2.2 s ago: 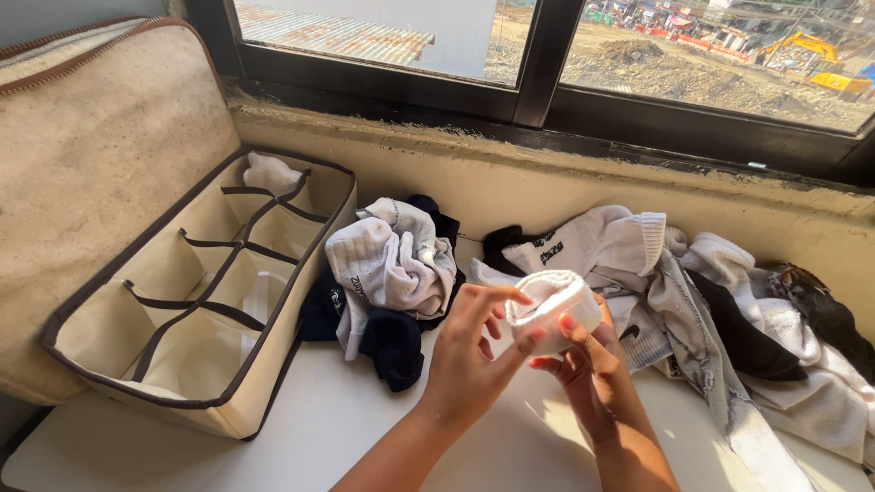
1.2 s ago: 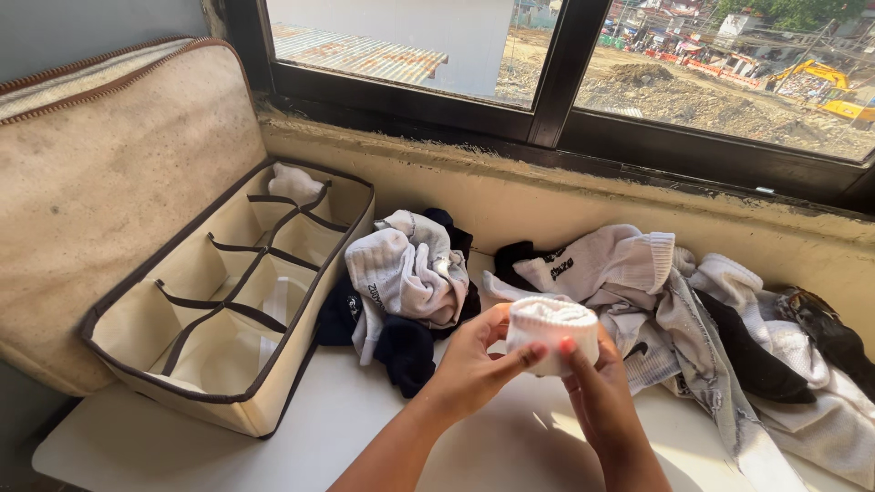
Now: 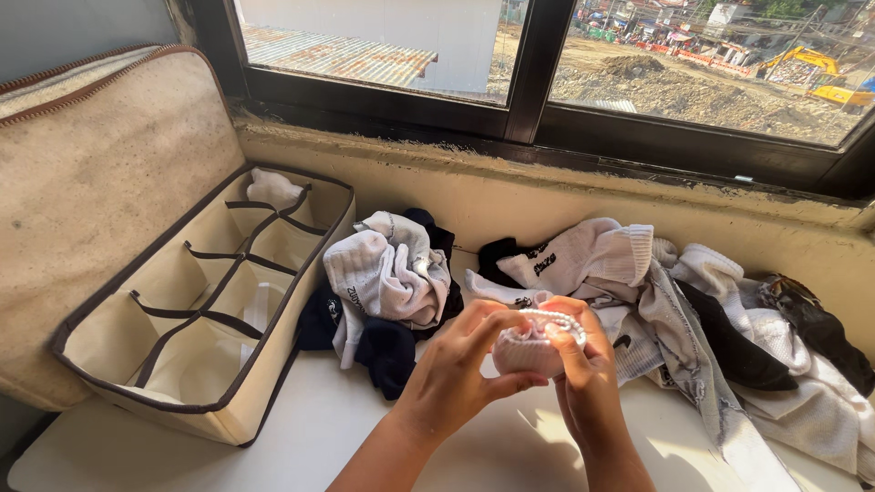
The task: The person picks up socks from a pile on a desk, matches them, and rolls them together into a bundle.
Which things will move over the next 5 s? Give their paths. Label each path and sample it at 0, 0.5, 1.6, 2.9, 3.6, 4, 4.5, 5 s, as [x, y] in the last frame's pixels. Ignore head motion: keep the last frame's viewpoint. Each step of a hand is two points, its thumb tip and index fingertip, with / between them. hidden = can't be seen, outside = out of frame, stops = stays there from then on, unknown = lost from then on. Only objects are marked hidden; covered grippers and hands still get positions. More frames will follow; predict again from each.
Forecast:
white rolled sock bundle: [535, 343] [538, 350] [529, 357] [529, 338] [508, 357] [511, 349] [500, 342] [498, 349]
left hand: [541, 378]/[524, 324] [537, 397]/[530, 337] [530, 402]/[494, 345] [520, 364]/[533, 328] [497, 338]/[492, 335] [505, 342]/[499, 331] [504, 330]/[484, 301] [492, 339]/[491, 323]
right hand: [555, 331]/[549, 309] [565, 327]/[551, 303] [522, 374]/[542, 355] [536, 360]/[564, 305] [502, 366]/[513, 335] [526, 332]/[508, 315] [520, 335]/[514, 308] [502, 338]/[500, 313]

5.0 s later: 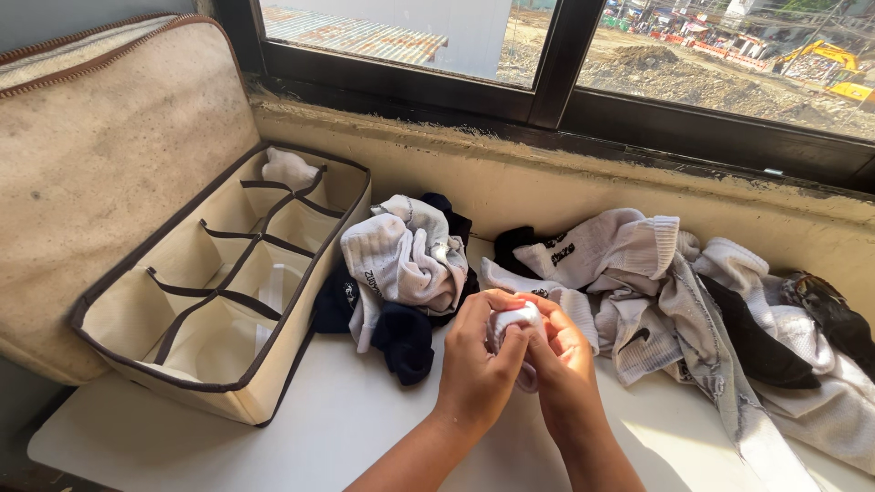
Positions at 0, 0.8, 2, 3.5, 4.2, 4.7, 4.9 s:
white rolled sock bundle: [518, 338] [555, 373] [536, 327] [526, 325] [527, 317] [496, 319] [512, 320]
left hand: [514, 326]/[512, 310] [554, 379]/[546, 328] [554, 341]/[525, 325] [530, 334]/[517, 285] [512, 320]/[502, 296] [468, 304]/[472, 262] [489, 309]/[503, 293]
right hand: [522, 327]/[518, 301] [570, 336]/[526, 313] [576, 308]/[552, 315] [539, 335]/[518, 290] [536, 330]/[526, 294] [516, 343]/[488, 298] [531, 344]/[514, 297]

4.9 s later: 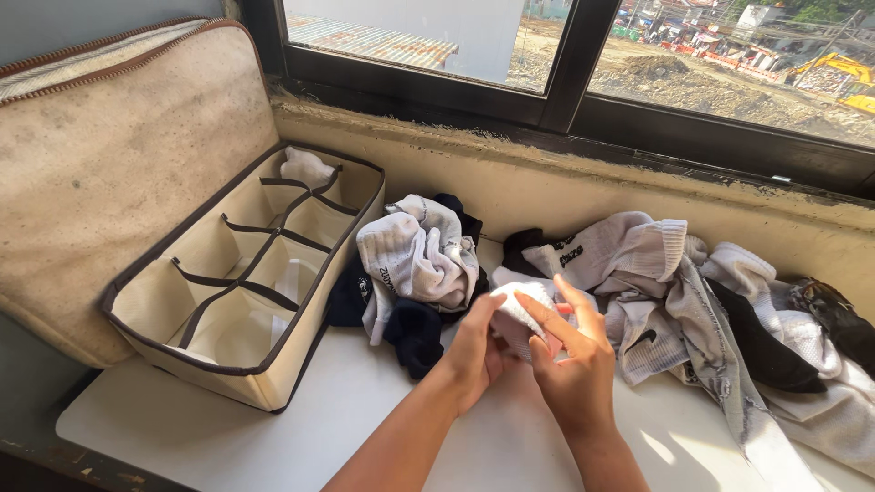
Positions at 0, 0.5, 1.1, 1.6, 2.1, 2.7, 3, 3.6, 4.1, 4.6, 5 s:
white rolled sock bundle: [522, 316] [535, 304] [547, 306] [562, 313] [551, 320] [558, 322] [562, 325] [572, 330] [545, 326] [543, 330] [551, 326]
left hand: [499, 305]/[513, 291] [537, 305]/[533, 284] [530, 306]/[513, 284] [533, 301]/[521, 304] [511, 313]/[499, 306] [539, 319]/[536, 314] [527, 313]/[522, 313] [556, 334]/[550, 309] [561, 342]/[545, 306] [549, 319]/[536, 307] [559, 325]/[531, 293]
right hand: [541, 340]/[525, 293] [564, 314]/[562, 294] [577, 304]/[558, 278] [557, 323]/[559, 288] [555, 332]/[555, 294] [579, 321]/[559, 296] [589, 320]/[565, 300] [601, 321]/[567, 304] [597, 315]/[560, 323] [572, 304]/[567, 331] [589, 304]/[580, 325]

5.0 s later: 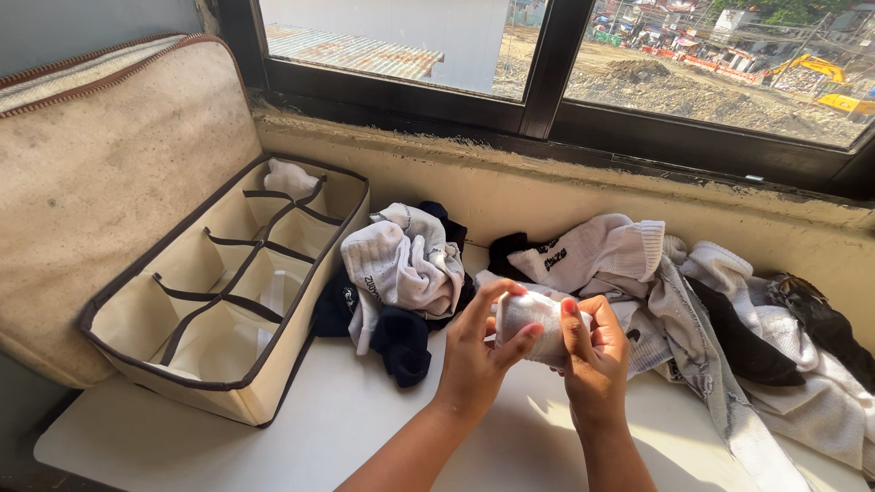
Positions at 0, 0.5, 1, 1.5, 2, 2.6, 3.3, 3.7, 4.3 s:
white rolled sock bundle: [536, 328] [529, 338] [541, 328] [543, 326] [531, 327] [534, 325] [524, 335] [545, 312] [531, 343]
left hand: [542, 327]/[515, 296] [539, 335]/[499, 325] [529, 315]/[511, 295] [533, 322]/[521, 307] [507, 311]/[501, 306] [505, 321]/[493, 302] [520, 311]/[515, 321] [527, 320]/[516, 294] [512, 312]/[512, 308]
right hand: [572, 305]/[565, 326] [567, 307]/[560, 321] [586, 305]/[566, 309] [572, 307]/[568, 310] [562, 310]/[559, 310] [563, 311]/[561, 307] [542, 308]/[539, 338] [586, 301]/[549, 312] [546, 324]/[531, 317]

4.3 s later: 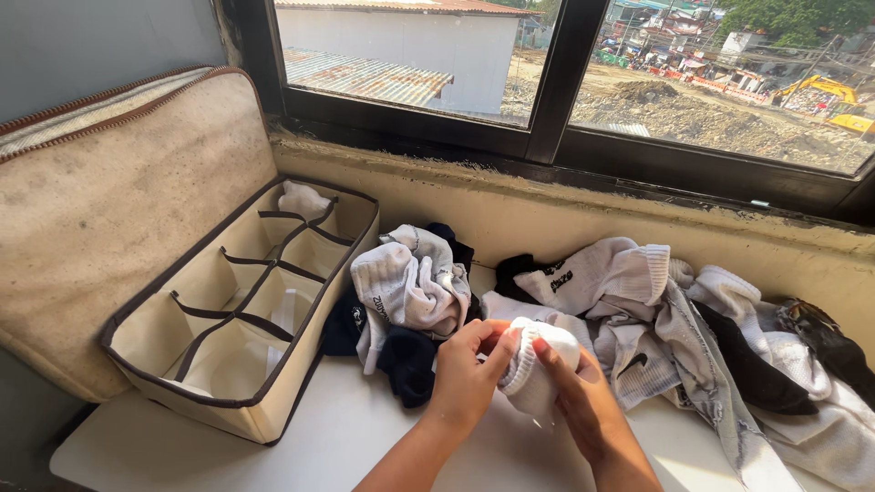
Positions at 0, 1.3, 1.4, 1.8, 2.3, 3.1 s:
white rolled sock bundle: [536, 364] [566, 356] [559, 358] [543, 366] [542, 372] [538, 351]
left hand: [517, 333]/[517, 328] [543, 355]/[531, 342] [535, 343]/[525, 342] [519, 335]/[507, 323] [551, 379]/[536, 360] [529, 346]/[531, 331]
right hand: [551, 344]/[536, 337] [586, 334]/[584, 312] [580, 335]/[580, 319] [565, 341]/[566, 336] [567, 342]/[572, 339] [541, 353]/[540, 341]

